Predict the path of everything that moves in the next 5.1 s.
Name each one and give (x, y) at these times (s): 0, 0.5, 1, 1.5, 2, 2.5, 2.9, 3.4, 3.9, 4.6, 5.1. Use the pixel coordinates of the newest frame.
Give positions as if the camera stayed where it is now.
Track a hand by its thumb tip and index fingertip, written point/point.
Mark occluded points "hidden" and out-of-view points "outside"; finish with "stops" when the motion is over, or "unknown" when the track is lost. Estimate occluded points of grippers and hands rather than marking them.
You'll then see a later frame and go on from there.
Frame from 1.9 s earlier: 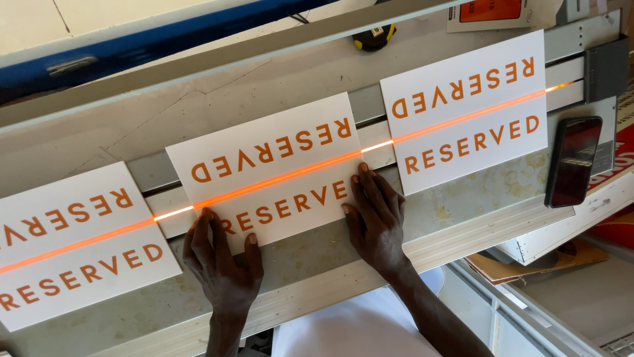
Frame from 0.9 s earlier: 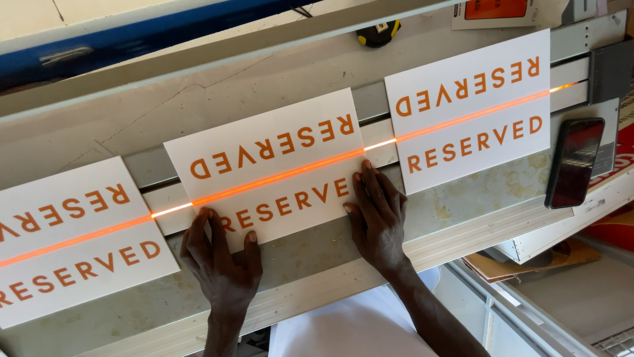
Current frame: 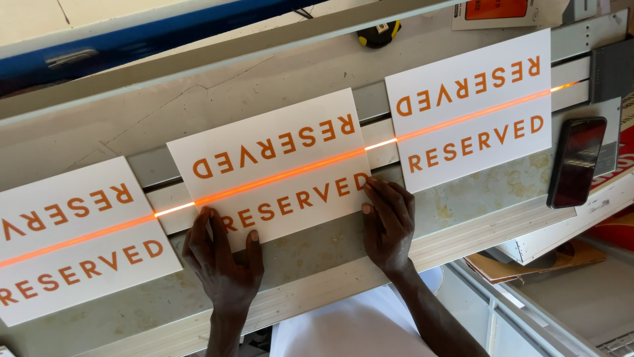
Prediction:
left hand: (249, 232)/(212, 213) (250, 232)/(212, 214) (251, 233)/(213, 213) (251, 233)/(213, 214) (252, 238)/(213, 220) (252, 242)/(209, 223) (256, 249)/(220, 229) (253, 255)/(222, 239) (252, 255)/(222, 237) (249, 253)/(218, 234) (242, 247)/(208, 227)
right hand: (368, 203)/(366, 187) (368, 204)/(367, 187) (363, 202)/(363, 182) (362, 203)/(364, 182) (357, 208)/(362, 185) (356, 212)/(363, 187) (355, 211)/(362, 186) (358, 212)/(364, 187) stops

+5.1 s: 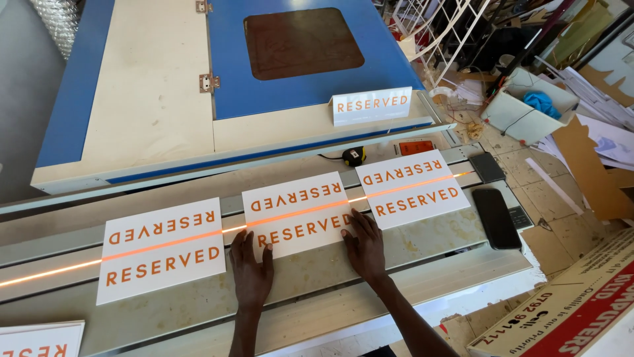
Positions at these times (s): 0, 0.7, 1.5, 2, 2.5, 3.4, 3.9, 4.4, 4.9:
left hand: (268, 248)/(251, 233) (266, 250)/(252, 235) (271, 241)/(253, 231) (269, 240)/(255, 231) (320, 225)/(307, 208) (318, 231)/(311, 214) (302, 231)/(294, 218) (281, 237)/(268, 225) (279, 238)/(267, 224)
right hand: (344, 232)/(348, 217) (344, 234)/(347, 218) (350, 220)/(349, 211) (350, 219)/(347, 210) (346, 221)/(345, 214) (328, 227)/(317, 213) (331, 228)/(316, 215) (335, 233)/(317, 218) (321, 225)/(312, 211)

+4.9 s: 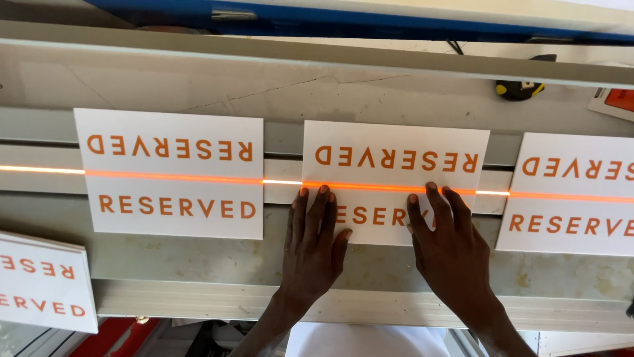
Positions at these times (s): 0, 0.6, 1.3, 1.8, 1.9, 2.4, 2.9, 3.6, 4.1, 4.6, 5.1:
white RESERVED sign with orange lettering: (174, 176) (174, 176) (174, 176) (174, 176) (174, 176) (174, 176) (174, 176) (174, 176) (174, 176) (172, 172) (196, 157)
left hand: (347, 230)/(333, 197) (346, 231)/(330, 198) (345, 229)/(330, 197) (346, 229)/(332, 197) (347, 228)/(333, 198) (355, 227)/(338, 196) (357, 228)/(340, 197) (345, 239)/(323, 212) (312, 258)/(311, 244) (185, 233)/(155, 212) (187, 219)/(160, 194)
right hand: (415, 220)/(413, 199) (413, 219)/(410, 198) (416, 218)/(411, 200) (416, 216)/(412, 197) (415, 217)/(413, 196) (417, 221)/(416, 197) (420, 226)/(423, 199) (427, 269)/(423, 267) (349, 316)/(341, 310) (236, 261)/(230, 249) (203, 149)/(173, 104)

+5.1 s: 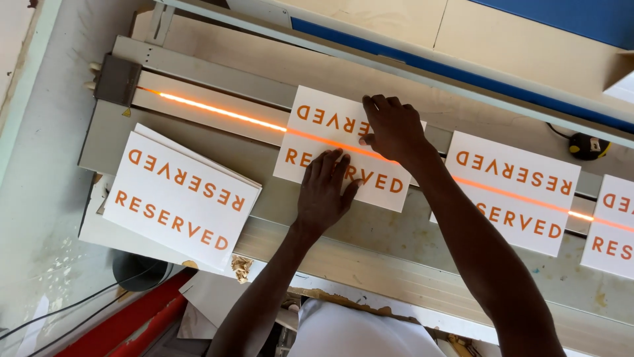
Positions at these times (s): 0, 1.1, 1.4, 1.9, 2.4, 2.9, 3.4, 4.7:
white RESERVED sign with orange lettering: (349, 148) (353, 146) (354, 146) (354, 145) (351, 146) (350, 146) (351, 146) (385, 172)
left hand: (363, 181)/(349, 158) (362, 179)/(349, 157) (361, 179)/(349, 157) (361, 178)/(349, 157) (362, 178)/(349, 157) (363, 178)/(349, 156) (363, 178)/(349, 156) (376, 181)/(353, 172)
right hand: (370, 140)/(365, 103) (368, 140)/(374, 106) (368, 141)/(375, 106) (369, 141)/(376, 105) (366, 139)/(366, 106) (376, 141)/(368, 102) (374, 145)/(379, 107) (430, 161)/(388, 150)

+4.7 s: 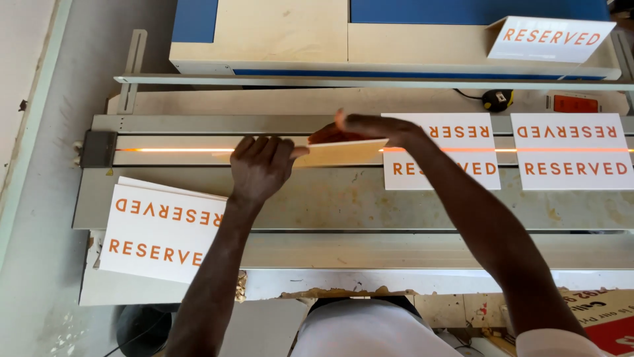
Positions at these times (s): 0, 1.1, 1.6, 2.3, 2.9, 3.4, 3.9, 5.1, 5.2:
white RESERVED sign with orange lettering: (322, 152) (528, 227) (511, 239) (505, 253) (521, 252) (511, 248) (507, 248) stops
left hand: (303, 148)/(287, 149) (502, 230)/(500, 192) (475, 230)/(476, 211) (463, 236)/(475, 237) (505, 270)/(504, 235) (500, 271)/(497, 245) (498, 270)/(489, 251) (503, 265)/(490, 241) (503, 266)/(489, 241)
right hand: (331, 118)/(312, 129) (575, 220)/(555, 204) (545, 218)/(528, 202) (538, 230)/(527, 227) (548, 237)/(543, 229) (523, 268)/(524, 255) (527, 267)/(519, 262) (515, 270)/(509, 241) (515, 270)/(508, 241)

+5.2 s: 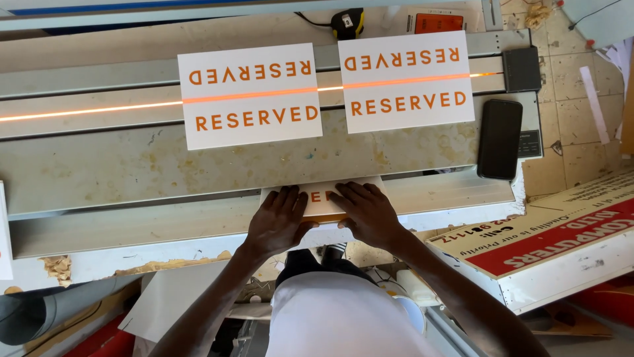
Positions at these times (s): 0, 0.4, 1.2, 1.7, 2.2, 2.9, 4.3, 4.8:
white RESERVED sign with orange lettering: (322, 200) (325, 199) (327, 202) (325, 200) (327, 205) (327, 229) (314, 218) (325, 215)
left hand: (317, 222)/(306, 196) (317, 221)/(307, 194) (322, 222)/(309, 196) (316, 221)/(307, 195) (312, 224)/(306, 191) (274, 229)/(278, 213) (238, 207)/(255, 198) (260, 200)/(269, 187)
right hand: (338, 223)/(327, 194) (347, 228)/(340, 188) (347, 226)/(345, 187) (347, 226)/(346, 189) (352, 224)/(344, 187) (360, 223)/(356, 211) (386, 213)/(377, 205) (394, 210)/(386, 205)

